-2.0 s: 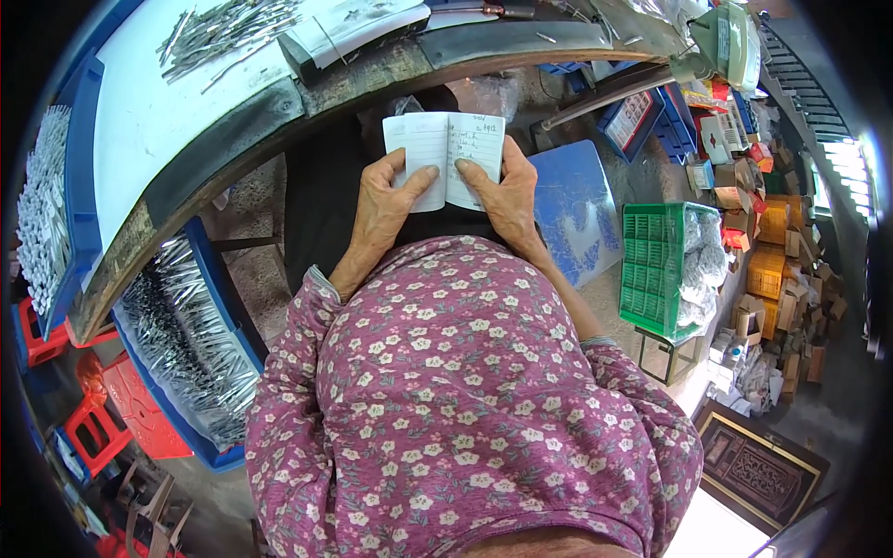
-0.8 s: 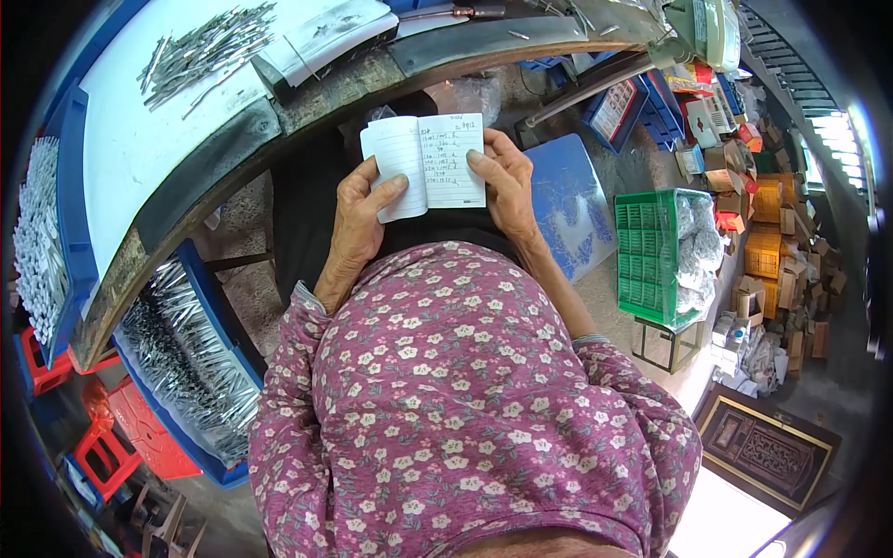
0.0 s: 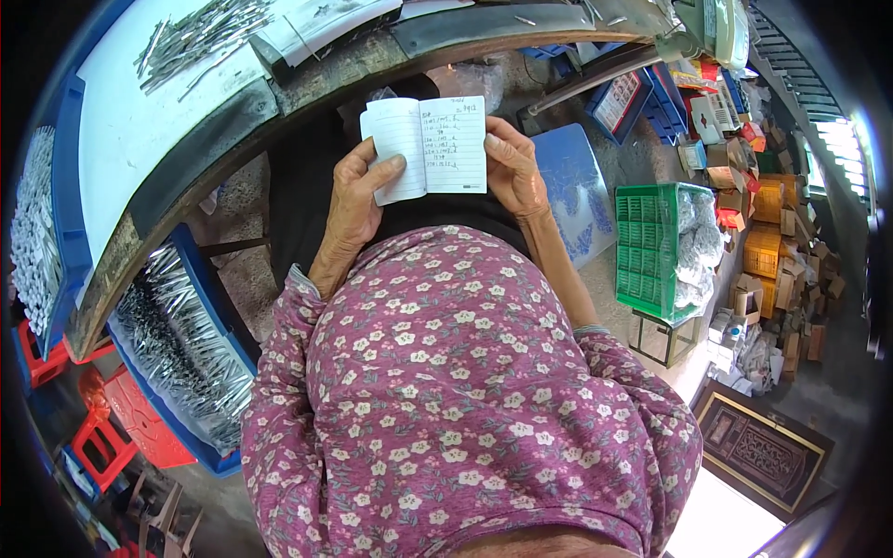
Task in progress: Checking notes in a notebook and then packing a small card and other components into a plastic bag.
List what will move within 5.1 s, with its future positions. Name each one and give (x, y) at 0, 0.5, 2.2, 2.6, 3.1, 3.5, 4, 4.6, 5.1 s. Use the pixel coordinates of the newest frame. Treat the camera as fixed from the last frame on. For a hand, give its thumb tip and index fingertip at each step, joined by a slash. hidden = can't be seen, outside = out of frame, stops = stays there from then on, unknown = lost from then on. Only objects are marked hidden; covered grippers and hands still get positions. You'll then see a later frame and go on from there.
left hand: (399, 160)/(406, 140) (401, 160)/(408, 141) (403, 163)/(414, 141) (403, 166)/(410, 145) (407, 166)/(408, 165) (424, 169)/(409, 165) (405, 163)/(406, 161) (410, 160)/(407, 164) (400, 154)/(408, 167)
right hand: (489, 138)/(469, 123) (485, 139)/(473, 118) (450, 159)/(455, 142) (440, 167)/(448, 147) (437, 172)/(443, 150) (432, 178)/(439, 155) (444, 167)/(448, 147) (438, 167)/(436, 141) (427, 163)/(433, 134)

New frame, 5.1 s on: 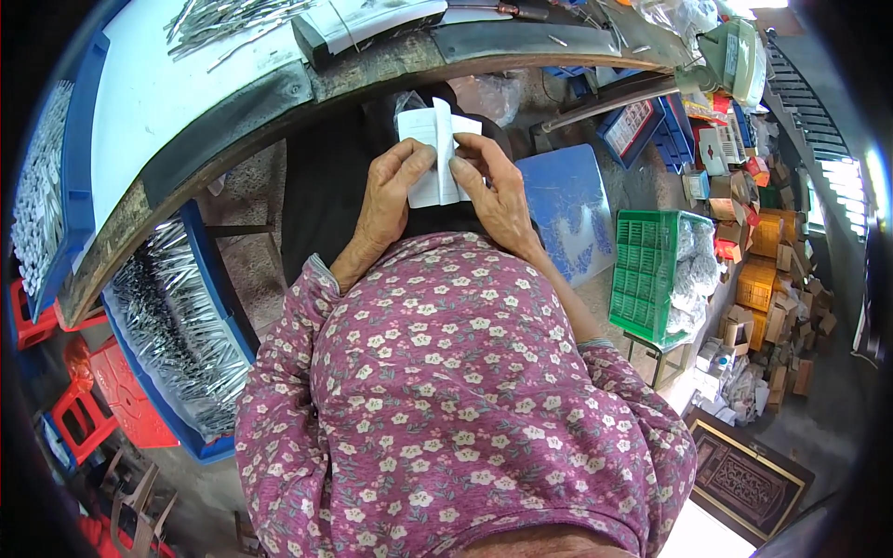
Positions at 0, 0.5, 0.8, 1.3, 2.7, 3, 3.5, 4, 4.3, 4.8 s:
small white lined notebook: (440, 153) (440, 154) (441, 153) (442, 151) (442, 160) (449, 157) (451, 158) stops
right hand: (455, 168)/(461, 140) (454, 171)/(462, 142) (455, 170)/(461, 143) (457, 169)/(460, 144) (475, 172)/(468, 145) (492, 165)/(473, 148) (471, 167)/(469, 148) (455, 185)/(462, 150) (459, 179)/(461, 153) (467, 166)/(462, 152)

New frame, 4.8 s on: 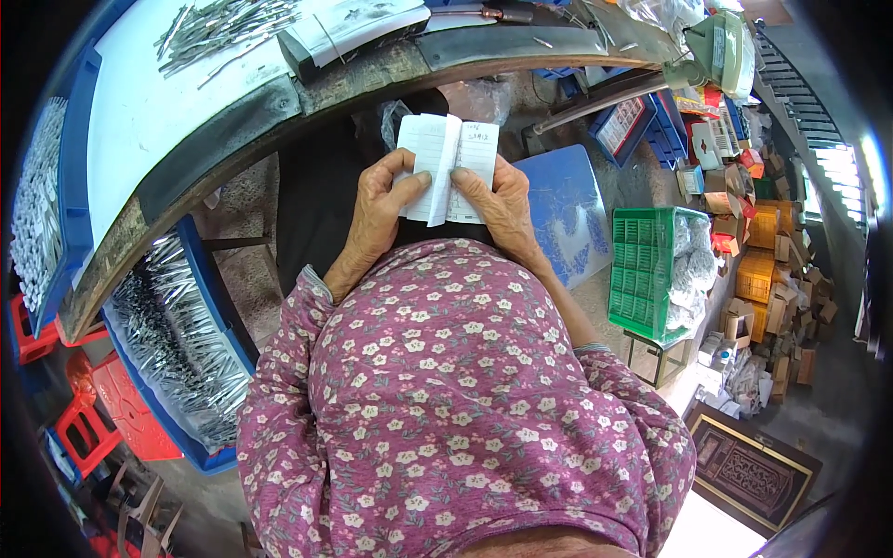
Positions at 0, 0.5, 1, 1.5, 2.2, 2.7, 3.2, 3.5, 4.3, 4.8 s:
small white lined notebook: (446, 169) (452, 168) (450, 169) (445, 166) (433, 160) (428, 157) (438, 153) (440, 153) (444, 157) (445, 159)
left hand: (423, 179)/(429, 177) (424, 179)/(424, 178) (422, 178)/(423, 177) (416, 169)/(424, 168) (400, 177)/(408, 144) (399, 174)/(406, 140) (414, 173)/(418, 144) (412, 170)/(418, 142) (413, 172)/(422, 146) (416, 173)/(424, 146)
right hand: (458, 173)/(453, 159) (463, 170)/(468, 147) (460, 170)/(466, 149) (442, 172)/(466, 144) (482, 155)/(486, 140) (474, 152)/(477, 125) (486, 143)/(492, 117) (488, 145)/(494, 117) (493, 140)/(477, 124) (486, 139)/(475, 126)

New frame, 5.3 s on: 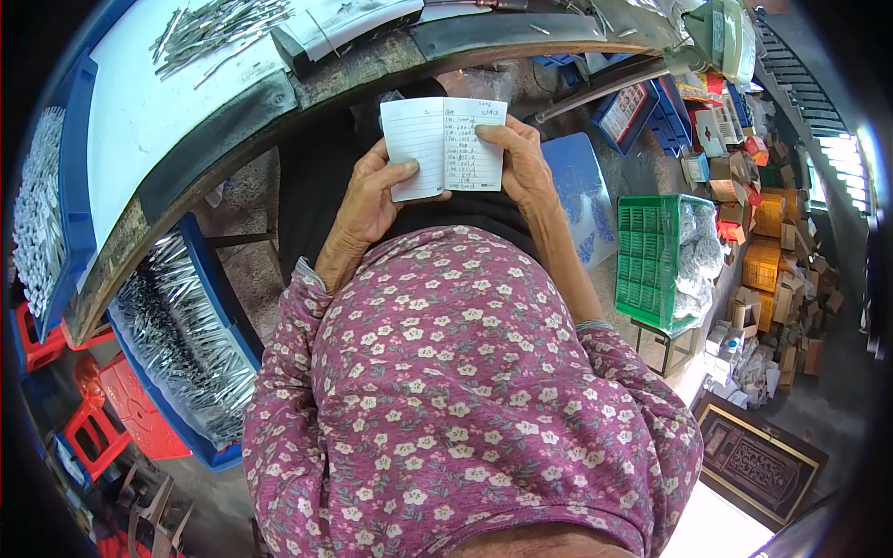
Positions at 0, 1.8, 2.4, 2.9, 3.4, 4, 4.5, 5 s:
small white lined notebook: (444, 146) (436, 141) (432, 139) stops
left hand: (413, 161)/(422, 136) (406, 157)/(412, 132) (403, 154)/(409, 130) (403, 154)/(408, 130) (403, 154)/(409, 128) (403, 153)/(410, 128) stops

